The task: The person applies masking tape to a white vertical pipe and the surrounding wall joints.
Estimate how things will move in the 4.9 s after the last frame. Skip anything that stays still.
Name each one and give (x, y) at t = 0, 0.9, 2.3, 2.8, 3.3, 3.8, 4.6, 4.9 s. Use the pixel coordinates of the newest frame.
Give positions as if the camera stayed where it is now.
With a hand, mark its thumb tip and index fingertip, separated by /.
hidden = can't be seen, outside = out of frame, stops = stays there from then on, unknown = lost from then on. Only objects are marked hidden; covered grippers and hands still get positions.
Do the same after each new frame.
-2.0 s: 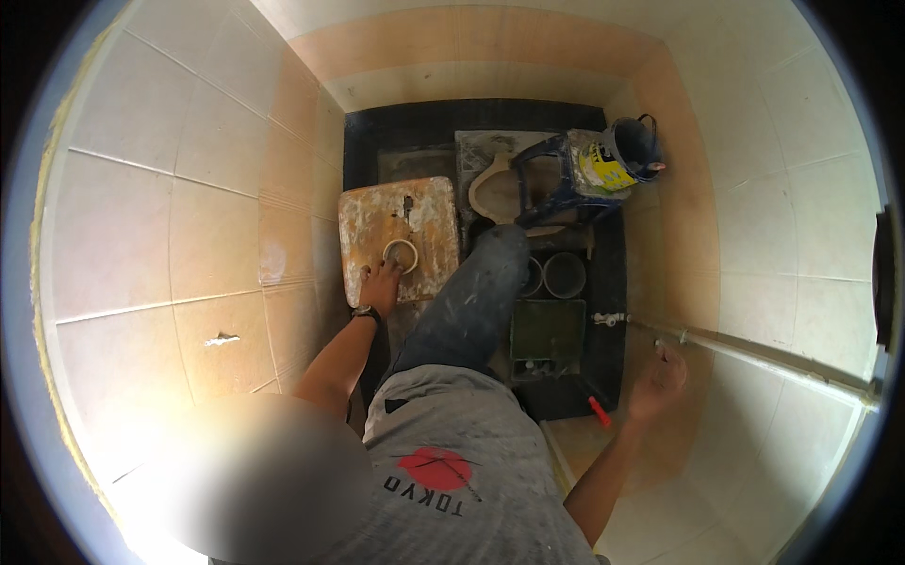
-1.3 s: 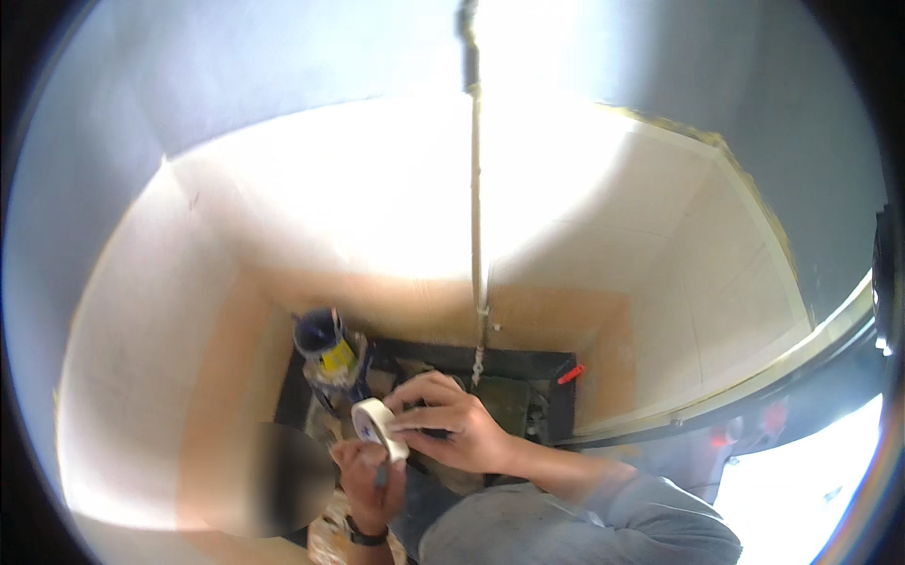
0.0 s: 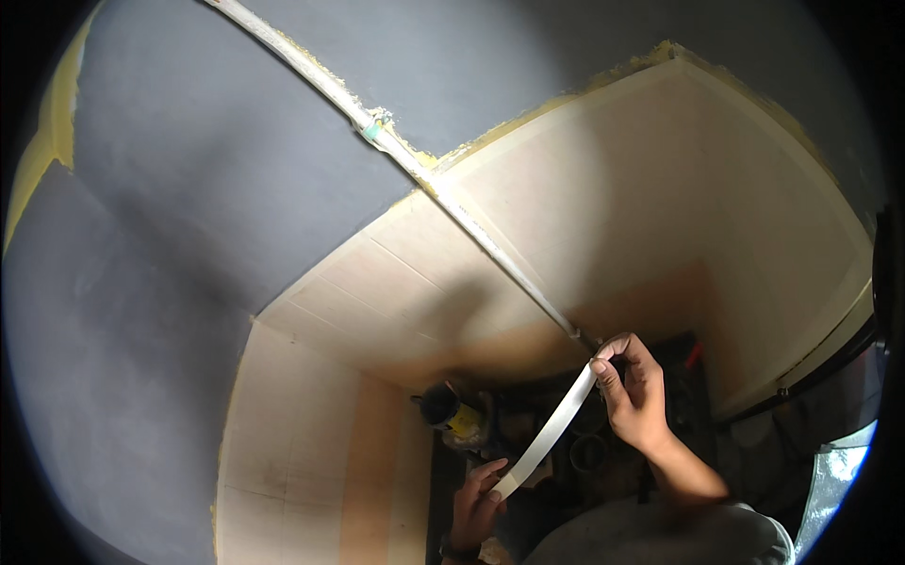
strip of masking tape: (549, 432) (552, 463) (493, 342) (527, 313) (521, 343) (495, 301) (461, 183) (453, 161)
left hand: (499, 486)/(494, 459) (524, 461)/(516, 461) (527, 561)/(522, 564) (458, 481)/(445, 475) (511, 346)/(507, 315) (477, 289)/(472, 270) (402, 158)/(377, 152) (409, 145)/(382, 147)
right hand: (592, 366)/(599, 366) (633, 408)/(649, 370) (482, 324)/(459, 279) (524, 325)/(521, 241) (533, 375)/(508, 298) (502, 312)/(502, 286) (440, 148)/(441, 148) (420, 137)/(420, 131)

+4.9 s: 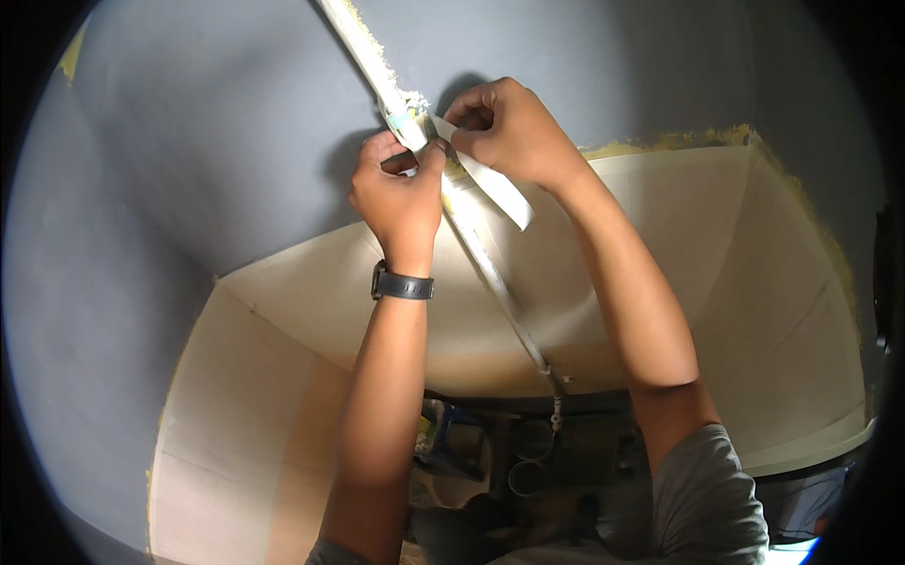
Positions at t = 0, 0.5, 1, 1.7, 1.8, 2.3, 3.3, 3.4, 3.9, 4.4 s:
strip of masking tape: (485, 178) (487, 166) (492, 153) (513, 182) (502, 186) (471, 134) (462, 113) (460, 113) (444, 115) (441, 115)
left hand: (439, 144)/(405, 136) (435, 147)/(408, 137) (416, 159)/(409, 143) (448, 166)/(453, 165) (444, 166)/(449, 165) (439, 170)/(427, 158) (453, 167)/(437, 163) (429, 167)/(419, 157) (406, 137)/(393, 121) (411, 135)/(404, 128)
right hand: (456, 140)/(456, 131) (444, 132)/(443, 129) (452, 125)/(455, 129) (464, 173)/(487, 164) (459, 166)/(476, 169) (480, 126)/(487, 133) (466, 107)/(478, 110) (461, 109)/(471, 112) (443, 118)/(454, 122) (446, 115)/(456, 120)

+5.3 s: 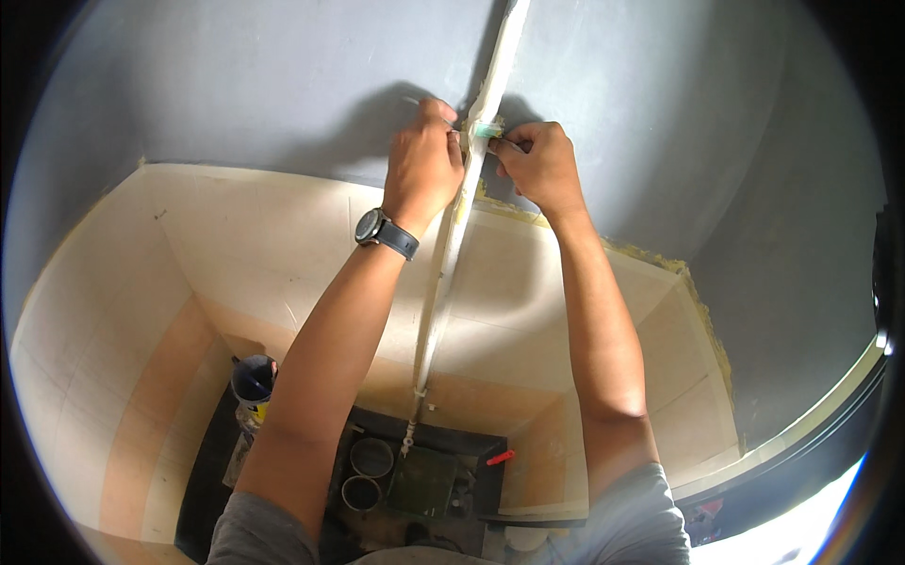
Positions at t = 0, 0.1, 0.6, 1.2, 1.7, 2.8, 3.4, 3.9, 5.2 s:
strip of masking tape: (488, 143) (487, 142) (488, 144) (483, 144) (479, 147) (462, 146) (464, 147) (455, 141) (439, 145)
left hand: (449, 134)/(447, 117) (447, 133)/(444, 117) (451, 136)/(448, 134) (464, 145)/(460, 139) (463, 203)/(469, 165) (450, 135)/(454, 110) (447, 142)/(447, 127) (446, 140)/(437, 128) (422, 174)/(424, 143)
right hand: (496, 145)/(500, 155) (495, 145)/(500, 155) (493, 146)/(504, 158) (493, 143)/(502, 157) (494, 151)/(497, 159) (433, 191)/(448, 176) (484, 162)/(481, 151) (485, 160)/(478, 150) (485, 161)/(479, 159)

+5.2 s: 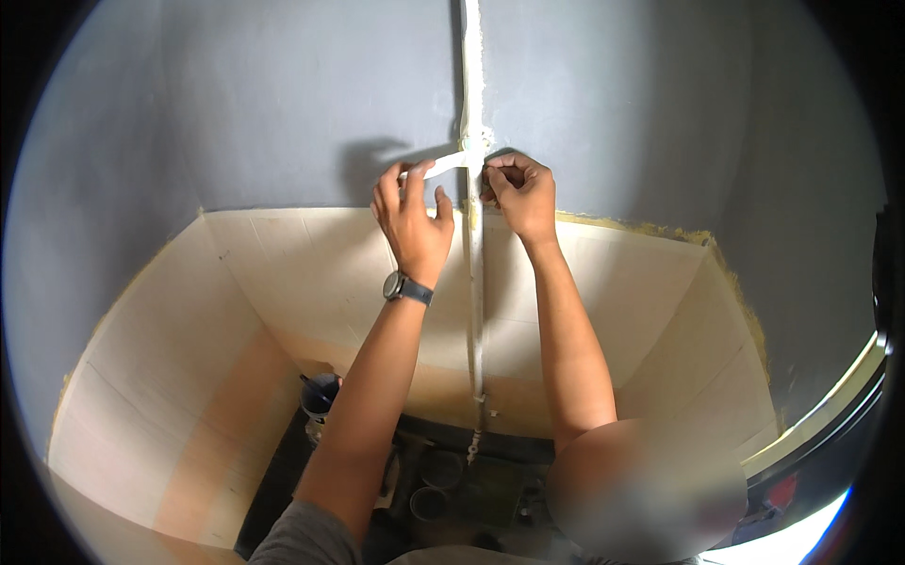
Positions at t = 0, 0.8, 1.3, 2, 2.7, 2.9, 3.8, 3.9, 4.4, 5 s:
left hand: (437, 192)/(430, 165) (444, 177)/(437, 159) (416, 158)/(416, 152) (440, 182)/(433, 161) (440, 161)/(443, 155) (424, 164)/(426, 157) (427, 168)/(427, 168) (432, 168)/(435, 171) (442, 168)/(454, 183) (468, 184)/(463, 178)
right hand: (493, 170)/(488, 170) (492, 165)/(488, 168) (494, 167)/(490, 169) (494, 166)/(488, 169) (492, 166)/(487, 168) (492, 165)/(485, 169) (491, 166)/(485, 169) (492, 166)/(486, 169) (490, 168)/(484, 167) (489, 191)/(487, 181)

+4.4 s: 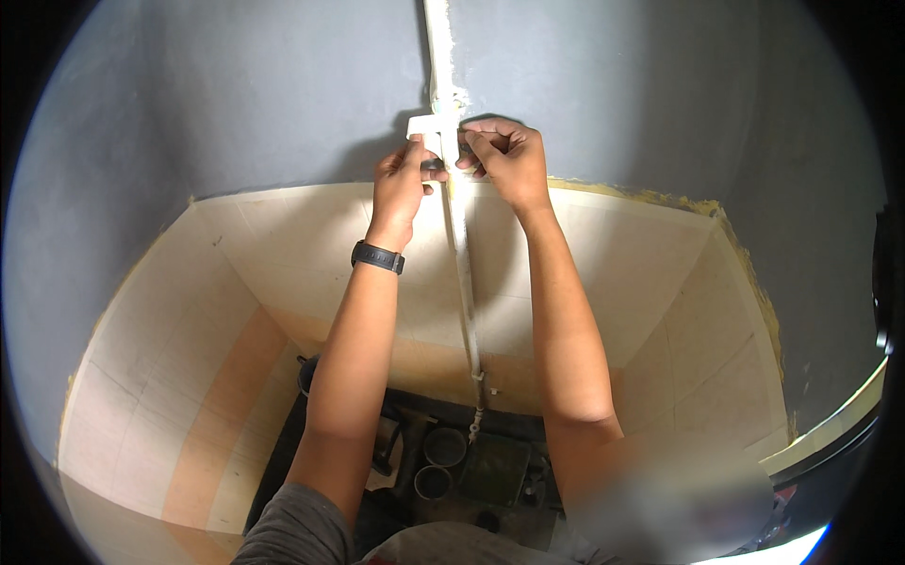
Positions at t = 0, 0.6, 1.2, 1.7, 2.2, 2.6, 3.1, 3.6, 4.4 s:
strip of masking tape: (423, 130) (419, 129) (418, 127) (414, 129) (420, 126) (420, 127) (423, 130) (426, 128) (457, 133)
left hand: (420, 136)/(435, 151) (449, 151)/(445, 146) (426, 147)/(430, 159) (409, 140)/(414, 149) (431, 137)/(432, 150) (415, 137)/(418, 155) (421, 137)/(436, 154) (423, 138)/(432, 154) (427, 133)/(426, 126)
right hand: (471, 133)/(466, 133) (471, 158)/(470, 148) (471, 165)/(471, 156) (472, 164)/(473, 157) (470, 157)/(472, 135) (467, 150)/(459, 129) (464, 154)/(460, 140) (464, 154)/(462, 141) (486, 159)/(496, 159)

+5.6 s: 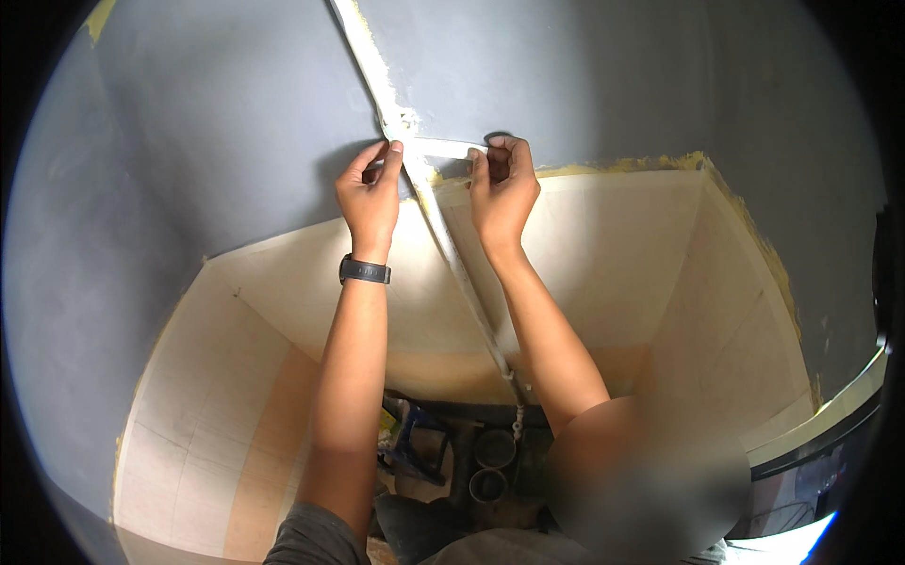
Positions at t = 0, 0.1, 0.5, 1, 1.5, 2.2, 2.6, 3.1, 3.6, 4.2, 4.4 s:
strip of masking tape: (441, 148) (444, 146) (448, 153) (432, 155) (410, 157) (422, 149) stops
left hand: (398, 145)/(389, 144) (401, 145)/(392, 141) (406, 146)/(394, 141) (403, 148)/(404, 149) (387, 163)/(401, 151) (409, 152)/(410, 147) (410, 159)/(399, 154) (422, 161)/(411, 153) (429, 155)/(417, 160) (429, 153)/(428, 153) (431, 160)/(429, 154)
right hand: (478, 155)/(490, 146) (481, 153)/(493, 143) (483, 161)/(492, 155) (452, 171)/(455, 162) (391, 201)/(387, 184) (434, 176)/(446, 161) (434, 157)/(431, 146) (443, 169)/(423, 150) (455, 156)/(437, 141) (452, 161)/(431, 142) (443, 164)/(426, 144)

